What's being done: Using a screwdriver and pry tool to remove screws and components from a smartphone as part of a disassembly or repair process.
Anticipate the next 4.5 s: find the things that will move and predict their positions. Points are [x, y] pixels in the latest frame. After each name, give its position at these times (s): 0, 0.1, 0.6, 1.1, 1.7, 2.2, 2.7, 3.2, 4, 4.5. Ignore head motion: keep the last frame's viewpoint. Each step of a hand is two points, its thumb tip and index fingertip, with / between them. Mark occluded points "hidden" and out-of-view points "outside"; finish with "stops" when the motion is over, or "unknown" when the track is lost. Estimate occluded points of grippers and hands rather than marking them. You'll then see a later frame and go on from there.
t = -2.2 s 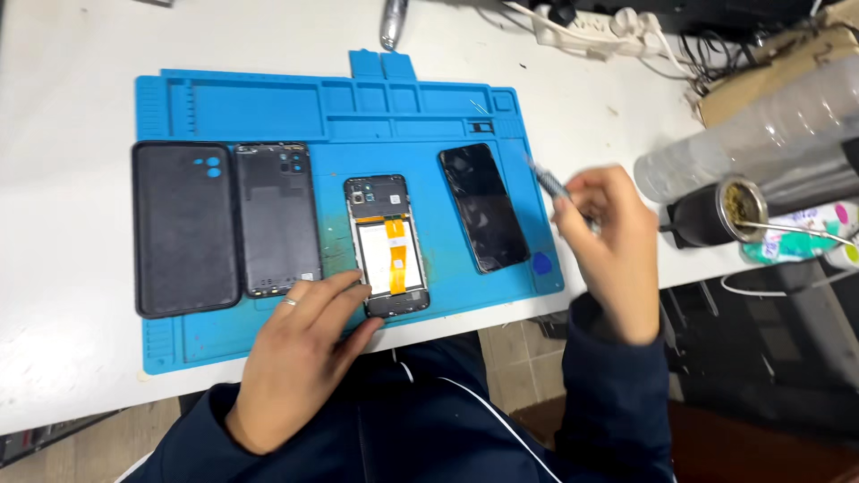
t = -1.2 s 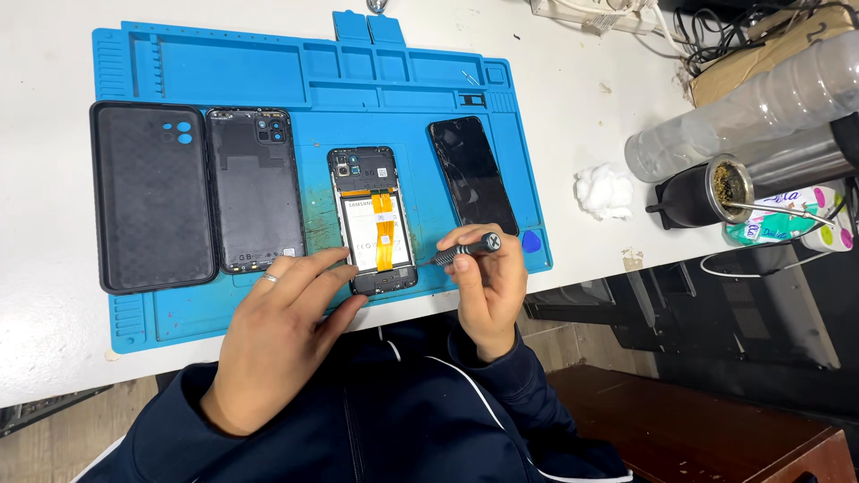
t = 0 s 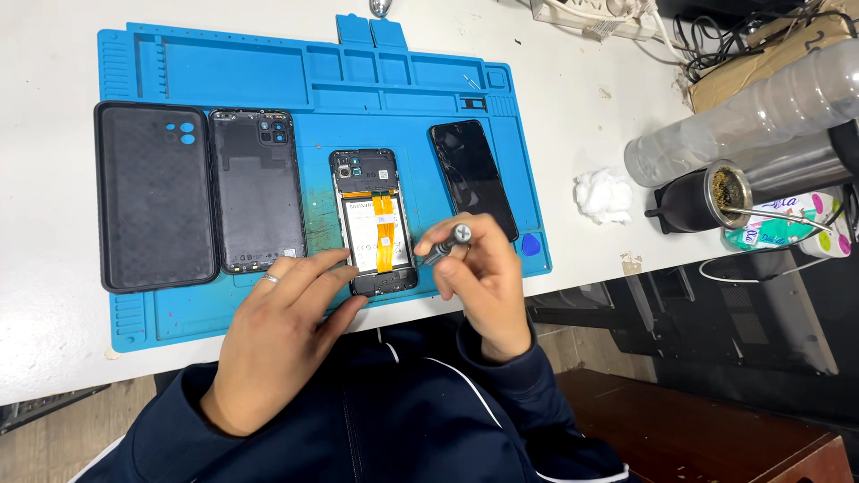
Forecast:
precision screwdriver with silver cap: [442, 248] [439, 251] [445, 249] [442, 248] [455, 251] [455, 248] [456, 239] [455, 251] [428, 264] [418, 262]
right hand: [445, 250]/[439, 235] [443, 253]/[427, 245] [439, 252]/[422, 238] [441, 255]/[434, 232] [433, 256]/[448, 226] [432, 255]/[431, 246] [440, 249]/[436, 225] [445, 254]/[440, 235] [417, 270]/[410, 247] [421, 268]/[408, 253]

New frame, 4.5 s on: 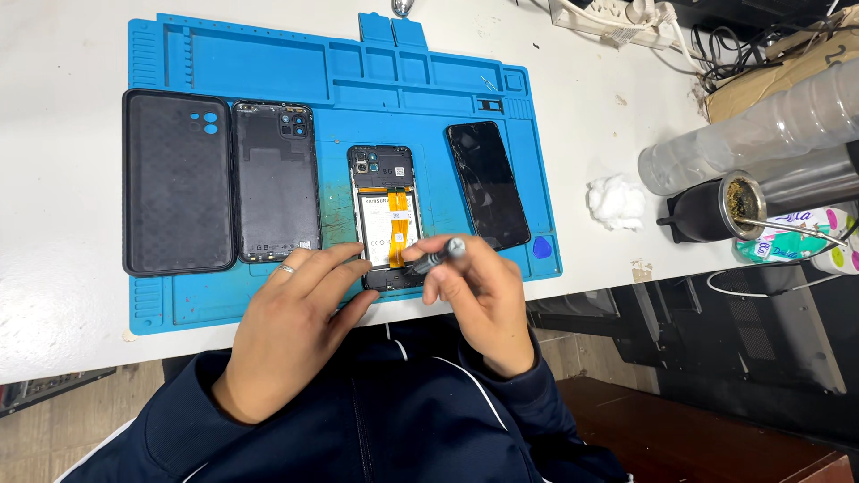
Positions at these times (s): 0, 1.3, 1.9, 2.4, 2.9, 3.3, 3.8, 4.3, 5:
left hand: [375, 293]/[372, 258] [375, 293]/[372, 260] [376, 294]/[372, 261] [364, 315]/[367, 271] [361, 338]/[369, 267] [353, 344]/[377, 242] [349, 337]/[373, 244] [347, 337]/[373, 245] [348, 302]/[375, 244]
right hand: [436, 264]/[424, 249] [427, 262]/[416, 247] [435, 257]/[439, 248] [440, 251]/[429, 235] [440, 250]/[430, 222] [443, 253]/[441, 237] [449, 253]/[426, 249] [436, 250]/[434, 240] [423, 264]/[426, 250]

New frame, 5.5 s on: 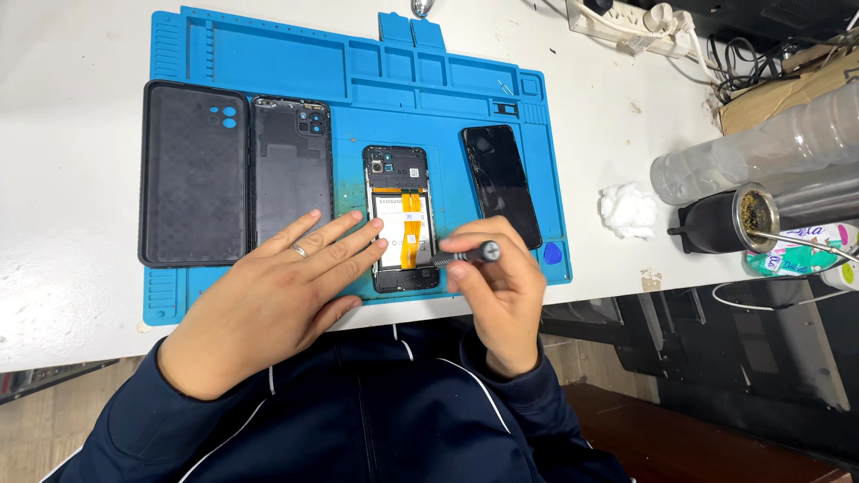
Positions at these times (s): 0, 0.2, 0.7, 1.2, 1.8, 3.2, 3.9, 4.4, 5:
precision screwdriver with silver cap: [459, 258] [447, 258] [443, 266] [442, 265] [430, 272] [432, 279] [422, 271] [437, 276] [423, 270]
right hand: [446, 259]/[442, 248] [441, 258]/[435, 248] [431, 267]/[433, 257] [430, 265]/[431, 256] [429, 274]/[415, 257] [417, 286]/[405, 282] [426, 273]/[403, 258] [419, 276]/[411, 272] [422, 275]/[420, 265]

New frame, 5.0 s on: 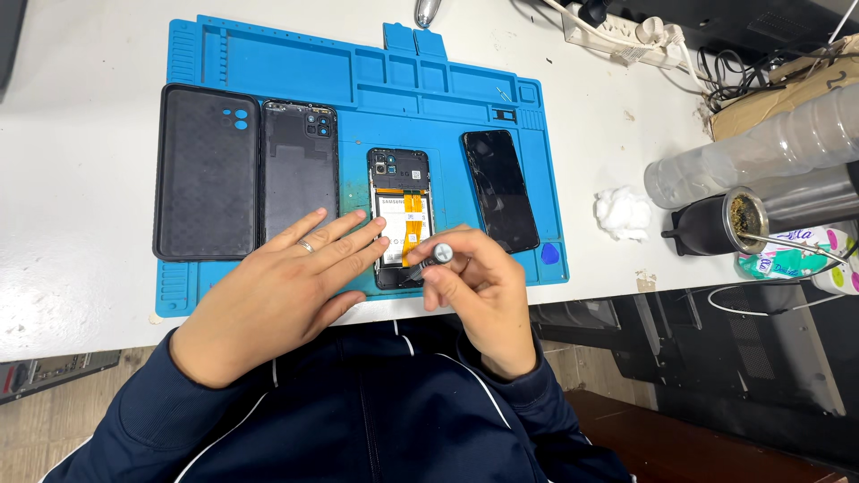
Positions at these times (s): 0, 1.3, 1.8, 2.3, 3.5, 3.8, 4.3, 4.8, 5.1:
precision screwdriver with silver cap: [425, 264] [426, 270] [418, 268] [417, 266] [414, 272] [413, 279] [409, 270] [397, 262] [400, 269]
right hand: [425, 269]/[422, 260] [421, 272]/[419, 261] [412, 272]/[408, 260] [413, 268]/[408, 261] [410, 278]/[398, 266] [406, 284]/[385, 279] [414, 267]/[398, 265] [402, 263]/[379, 252] [398, 274]/[376, 256]

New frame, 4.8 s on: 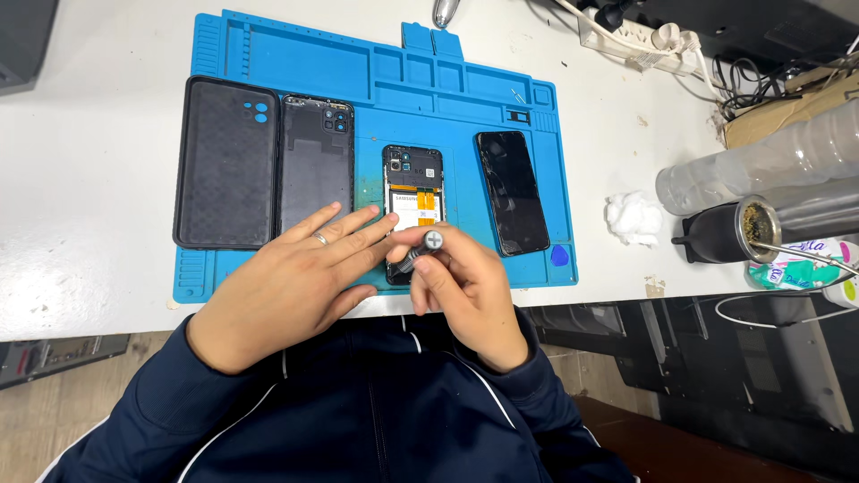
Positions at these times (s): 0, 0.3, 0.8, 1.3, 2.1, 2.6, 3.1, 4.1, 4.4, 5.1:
precision screwdriver with silver cap: [413, 256] [417, 263] [415, 261] [415, 261] [417, 257] [430, 247] [428, 246] [428, 246] stops
right hand: [419, 257]/[396, 245] [415, 267]/[394, 250] [416, 261]/[395, 252] [406, 270]/[398, 260] [416, 265]/[407, 252] [422, 249]/[413, 241] [418, 250]/[409, 242] [418, 250]/[409, 242] [418, 256]/[409, 242] [430, 248]/[407, 242]

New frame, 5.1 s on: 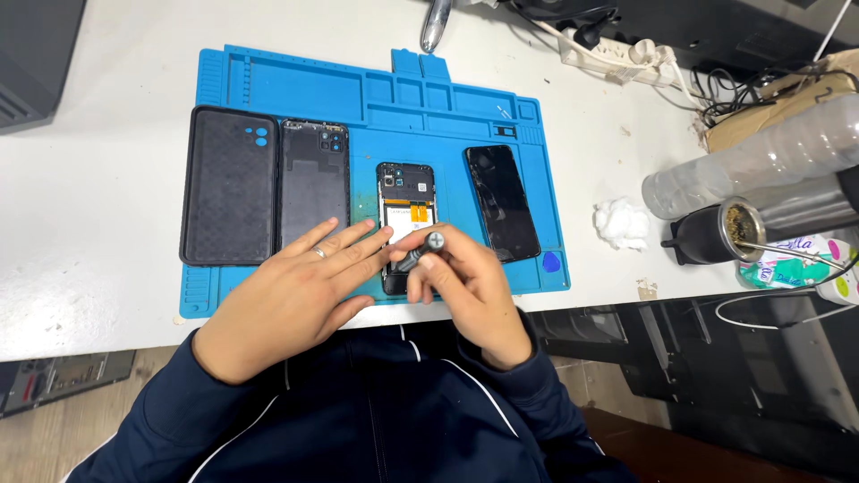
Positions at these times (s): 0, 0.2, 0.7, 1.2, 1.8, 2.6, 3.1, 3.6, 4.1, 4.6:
precision screwdriver with silver cap: [415, 255] [412, 260] [394, 267] [402, 279] [413, 273] [412, 283] [412, 259] [419, 253] [410, 270] [494, 284]
right hand: [423, 256]/[401, 252] [408, 261]/[390, 259] [392, 273]/[384, 268] [386, 285]/[389, 273] [410, 278]/[390, 262] [394, 283]/[401, 276] [409, 263]/[396, 256] [408, 261]/[408, 253] [395, 279]/[388, 265] [482, 284]/[473, 276]

